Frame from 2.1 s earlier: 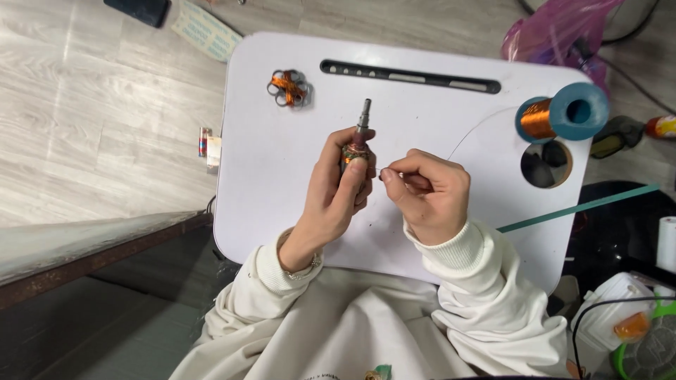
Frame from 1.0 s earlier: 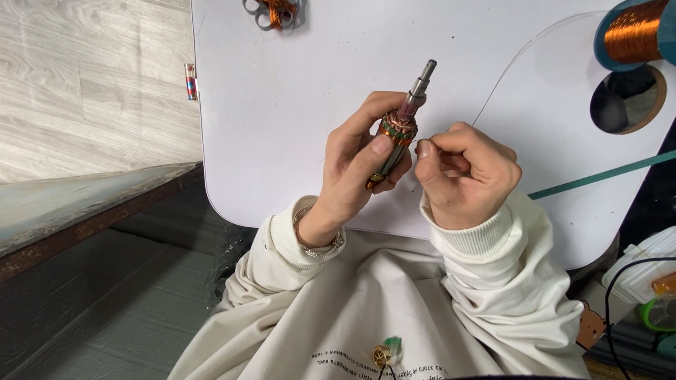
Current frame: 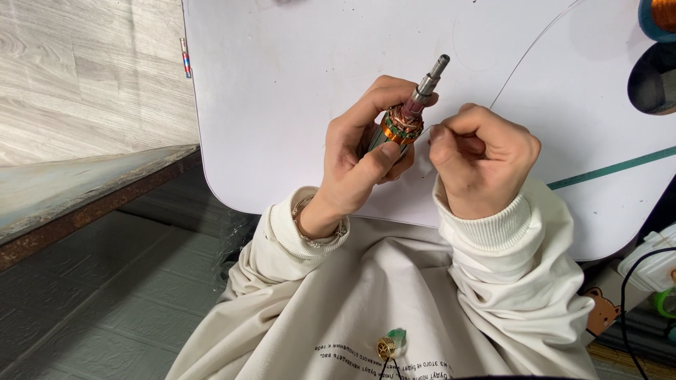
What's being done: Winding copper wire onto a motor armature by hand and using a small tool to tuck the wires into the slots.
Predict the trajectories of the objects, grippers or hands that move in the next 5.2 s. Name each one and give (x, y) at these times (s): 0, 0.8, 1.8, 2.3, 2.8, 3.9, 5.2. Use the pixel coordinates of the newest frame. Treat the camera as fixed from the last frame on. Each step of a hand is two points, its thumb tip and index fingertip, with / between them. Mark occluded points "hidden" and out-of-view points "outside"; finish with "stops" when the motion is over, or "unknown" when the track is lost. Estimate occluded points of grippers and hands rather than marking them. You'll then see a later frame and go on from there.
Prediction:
motor armature with steel shaft: (401, 126) (407, 122) (408, 118) (406, 125) (417, 127) (412, 119) (416, 115)
thin copper wire strand: (503, 88) (504, 92) (508, 94) (503, 99) (508, 98) (501, 103) (516, 100)
left hand: (397, 142)/(422, 102) (404, 144)/(435, 103) (390, 126)/(420, 79) (391, 139)/(420, 100) (406, 129)/(438, 88) (404, 127)/(425, 97) (411, 134)/(423, 72)
right hand: (442, 129)/(444, 149) (437, 122)/(448, 149) (435, 122)/(441, 145) (432, 128)/(436, 149) (436, 128)/(438, 145) (427, 134)/(434, 151) (428, 127)/(435, 149)

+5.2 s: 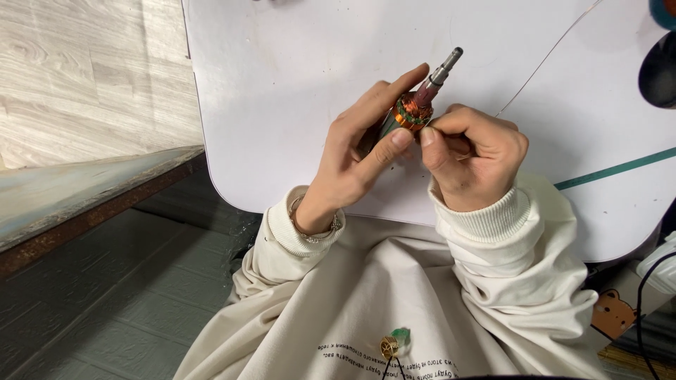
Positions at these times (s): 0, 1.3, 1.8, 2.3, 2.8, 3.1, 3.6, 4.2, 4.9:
motor armature with steel shaft: (411, 113) (421, 57) (420, 50) (419, 54) (421, 43) (414, 40) (423, 45) (428, 38) (414, 44)
thin copper wire strand: (515, 96) (592, 16) (582, 40) (576, 49) (597, 25) (595, 32) (597, 32) (581, 45) (564, 58)
left hand: (406, 132)/(419, 69) (417, 77)/(447, 44) (419, 75)/(445, 41) (407, 65)/(441, 45) (412, 28)/(437, 42) (419, 45)/(443, 21) (426, 52)/(444, 26) (417, 29)/(447, 13) (413, 71)/(440, 32)
right hand: (425, 125)/(434, 147) (437, 66)/(450, 92) (439, 62)/(448, 83) (435, 66)/(442, 86) (454, 38)/(452, 59) (458, 36)/(456, 56) (468, 40)/(468, 60) (446, 39)/(454, 57) (426, 53)/(434, 79)

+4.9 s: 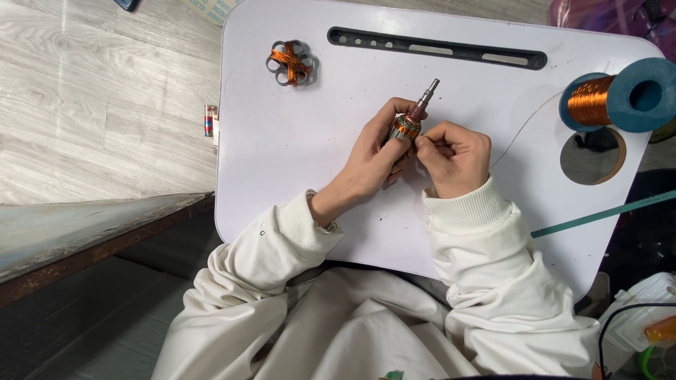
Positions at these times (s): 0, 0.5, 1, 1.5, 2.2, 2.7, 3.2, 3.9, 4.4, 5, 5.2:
thin copper wire strand: (509, 146) (508, 145) (514, 138) (520, 131) (526, 125) (523, 127) (521, 132) (513, 133) (507, 135) stops
left hand: (405, 146)/(423, 121) (398, 131)/(419, 121) (408, 120)/(425, 105) (406, 145)/(421, 122) (405, 136)/(421, 133) (403, 141)/(423, 124) (408, 131)/(420, 136) (406, 137)/(422, 123) (399, 143)/(429, 126) (406, 144)/(429, 112) (403, 143)/(426, 119)
right hand: (412, 134)/(418, 152) (413, 138)/(418, 154) (418, 130)/(429, 148) (429, 133)/(430, 144) (432, 129)/(431, 140) (432, 126)/(434, 141) (431, 129)/(436, 148) (422, 133)/(431, 149) (415, 132)/(423, 153) (411, 134)/(417, 155) (411, 137)/(417, 158)

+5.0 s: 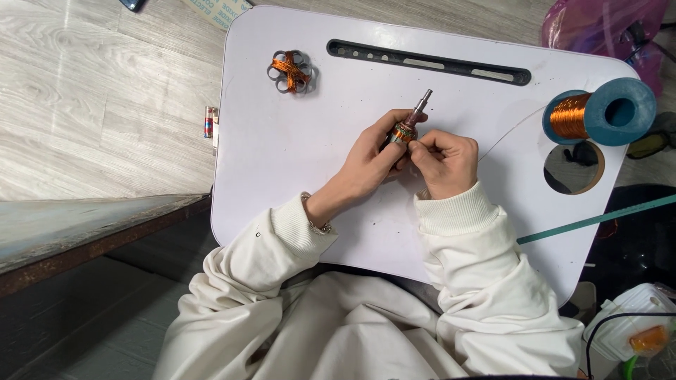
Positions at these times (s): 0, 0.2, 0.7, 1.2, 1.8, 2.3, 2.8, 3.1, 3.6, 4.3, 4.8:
left hand: (403, 148)/(426, 119) (400, 147)/(423, 125) (399, 140)/(413, 125) (398, 125)/(418, 118) (407, 129)/(415, 109) (393, 132)/(416, 108) (394, 144)/(413, 113) (396, 136)/(415, 108) (400, 138)/(417, 111) (393, 143)/(410, 123) (404, 128)/(413, 103)

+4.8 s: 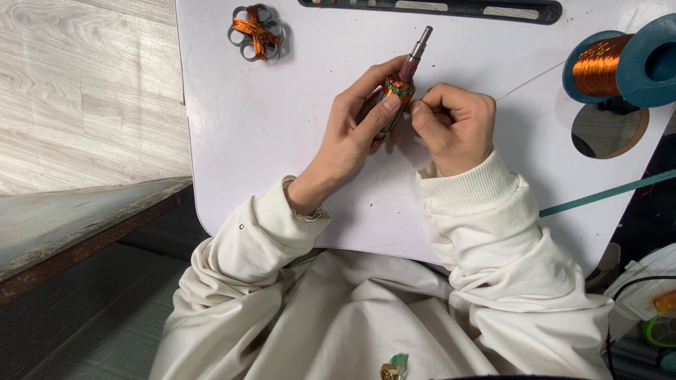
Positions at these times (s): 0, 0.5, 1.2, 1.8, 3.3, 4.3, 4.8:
motor armature with steel shaft: (396, 92) (397, 92) (396, 94) (393, 99) (354, 73) (346, 123) (387, 113)
thin copper wire strand: (514, 89) (513, 90) (510, 93) hidden hidden (488, 99) (524, 108)
left hand: (397, 96)/(409, 61) (391, 110)/(412, 70) (393, 113)/(412, 77) (391, 113)/(410, 78) (360, 67)/(371, 62) (350, 130)/(364, 107) (384, 110)/(408, 100)
right hand: (416, 106)/(427, 128) (412, 106)/(424, 127) (408, 107)/(421, 129) (421, 103)/(423, 120) (600, 90)/(635, 71) (394, 144)/(395, 105) (401, 127)/(407, 141)

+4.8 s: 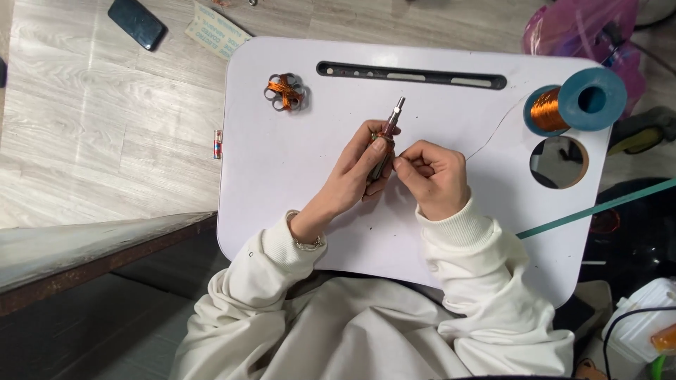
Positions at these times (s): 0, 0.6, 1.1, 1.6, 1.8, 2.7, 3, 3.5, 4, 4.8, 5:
motor armature with steel shaft: (382, 145) (389, 141) (386, 144) (386, 145) (387, 142) (394, 139) (392, 141) (390, 142) (397, 136) (389, 141) (391, 139)
left hand: (380, 141)/(398, 136) (378, 137)/(404, 126) (381, 155)/(399, 137) (382, 155)/(399, 139) (381, 145)/(399, 135) (385, 143)/(401, 130) (380, 148)/(400, 133) (386, 147)/(400, 137) (392, 143)/(402, 121) (384, 153)/(402, 134) (385, 145)/(403, 131)
right hand: (394, 159)/(399, 170) (400, 150)/(403, 164) (399, 154)/(405, 169) (398, 153)/(403, 169) (398, 154)/(403, 168) (406, 158)/(414, 172) (405, 160)/(413, 172) (405, 161)/(411, 172) (412, 156)/(418, 167) (402, 158)/(410, 171) (405, 157)/(412, 169)

